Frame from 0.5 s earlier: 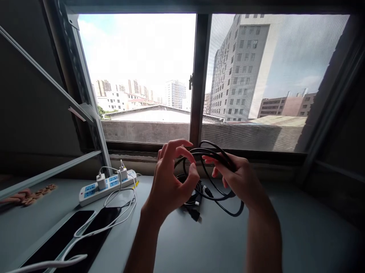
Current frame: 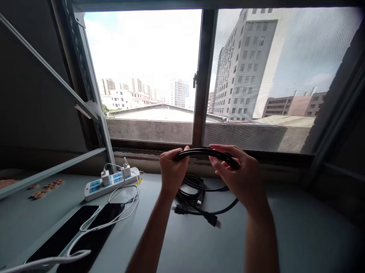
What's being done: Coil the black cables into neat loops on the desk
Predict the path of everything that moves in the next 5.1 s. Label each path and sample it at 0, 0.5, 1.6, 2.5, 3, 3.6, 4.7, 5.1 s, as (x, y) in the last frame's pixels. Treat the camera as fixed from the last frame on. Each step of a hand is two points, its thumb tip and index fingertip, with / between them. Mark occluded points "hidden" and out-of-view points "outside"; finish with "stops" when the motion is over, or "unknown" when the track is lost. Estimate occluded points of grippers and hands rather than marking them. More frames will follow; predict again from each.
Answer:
black HDMI cable: (206, 180) (230, 171) (209, 143) (208, 162) (216, 168) (210, 171) (199, 170) (200, 170)
left hand: (192, 148)/(181, 167) (205, 157)/(205, 162) (190, 143)/(191, 152) (186, 139)/(197, 152) (193, 143)/(198, 151) (211, 157)/(205, 152) (189, 141)/(184, 157) (197, 158)/(192, 160)
right hand: (211, 157)/(211, 148) (255, 157)/(284, 193) (224, 144)/(226, 152) (223, 146)/(226, 143) (232, 146)/(233, 141) (217, 150)/(219, 146) (210, 155)/(208, 143) (207, 153)/(206, 147)

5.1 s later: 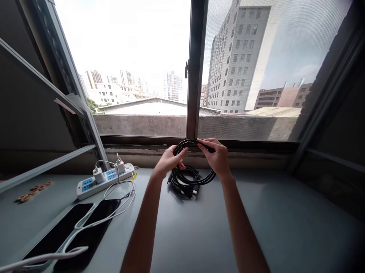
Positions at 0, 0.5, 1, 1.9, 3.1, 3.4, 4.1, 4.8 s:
black HDMI cable: (194, 162) (185, 173) (186, 177) stops
right hand: (200, 144)/(199, 139) (195, 166)/(195, 166) (194, 170)/(195, 169) (211, 179)/(211, 179) (211, 192)/(213, 194) stops

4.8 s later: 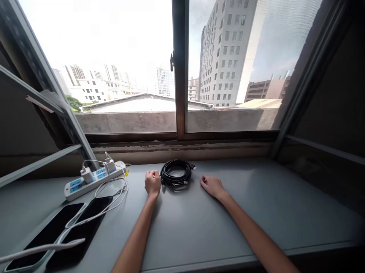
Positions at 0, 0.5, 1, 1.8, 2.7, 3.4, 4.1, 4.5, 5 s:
left hand: (156, 171)/(158, 178) (155, 171)/(157, 179) (153, 169)/(155, 176) (158, 168)/(159, 177) (165, 170)/(163, 183) (170, 173)/(170, 186) (172, 176)/(171, 185) (180, 184)/(179, 178) (186, 185)/(178, 183)

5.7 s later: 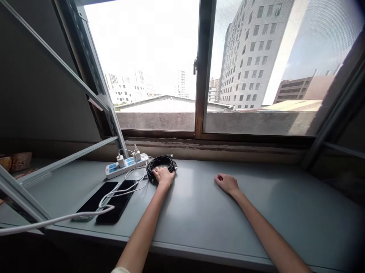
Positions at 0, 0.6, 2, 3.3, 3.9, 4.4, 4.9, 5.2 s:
black HDMI cable: (161, 165) (160, 163) (196, 200) (193, 199) (193, 199) (193, 199) (184, 192) (186, 160)
left hand: (175, 170)/(167, 172) (167, 159)/(166, 161) (200, 199)/(193, 213) (180, 208)/(171, 224) (181, 216)/(178, 233) (211, 205)/(204, 213) (203, 192)/(202, 197) (188, 143)/(190, 153)
right hand: (216, 177)/(220, 182) (214, 177)/(219, 181) (216, 177)/(220, 181) (217, 176)/(221, 179) (215, 176)/(218, 181) (212, 179)/(215, 185) (216, 177)/(223, 184) (213, 151)/(211, 165)

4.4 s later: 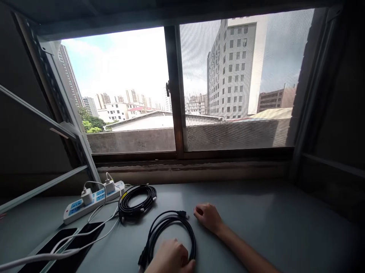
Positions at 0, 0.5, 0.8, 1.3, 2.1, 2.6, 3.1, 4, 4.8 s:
black HDMI cable: (169, 239) (157, 237) (154, 197) (152, 183) (141, 171) (152, 160) (158, 176) (151, 178) (162, 182)
left hand: (189, 255)/(180, 270) (180, 235)/(179, 243) (151, 178)/(156, 188) (148, 164)/(160, 155) (70, 160)/(92, 173) (70, 156)/(89, 170) (69, 158)/(80, 175) (115, 172)/(120, 201) (152, 174)/(148, 152)
right hand: (196, 209)/(200, 217) (198, 208)/(207, 218) (185, 182)/(186, 197) (141, 161)/(141, 170) (199, 153)/(195, 161) (190, 164)/(185, 156) (219, 150)/(212, 143) (147, 161)/(146, 160) (155, 169)/(157, 168)

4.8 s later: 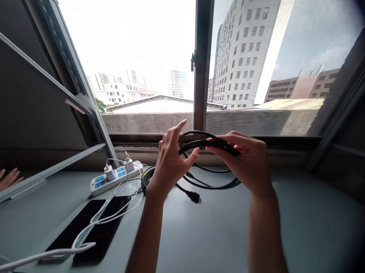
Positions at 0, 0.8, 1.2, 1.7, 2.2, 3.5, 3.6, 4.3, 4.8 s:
black HDMI cable: (210, 159) (209, 167) (213, 145) (216, 162) (220, 169) (209, 146) (208, 148) (203, 144) (204, 143)
left hand: (195, 151)/(191, 127) (195, 143)/(189, 157) (204, 142)/(198, 156) (192, 137)/(185, 155) (209, 167)/(210, 175) (196, 143)/(198, 149) (195, 142)/(196, 147) (171, 130)/(175, 151) (171, 134)/(184, 135)
right hand: (209, 144)/(210, 143) (218, 144)/(241, 163) (224, 139)/(241, 164) (221, 141)/(221, 135) (215, 146)/(214, 129) (219, 136)/(221, 126) (217, 136)/(218, 129) (224, 124)/(230, 142) (227, 123)/(220, 133)

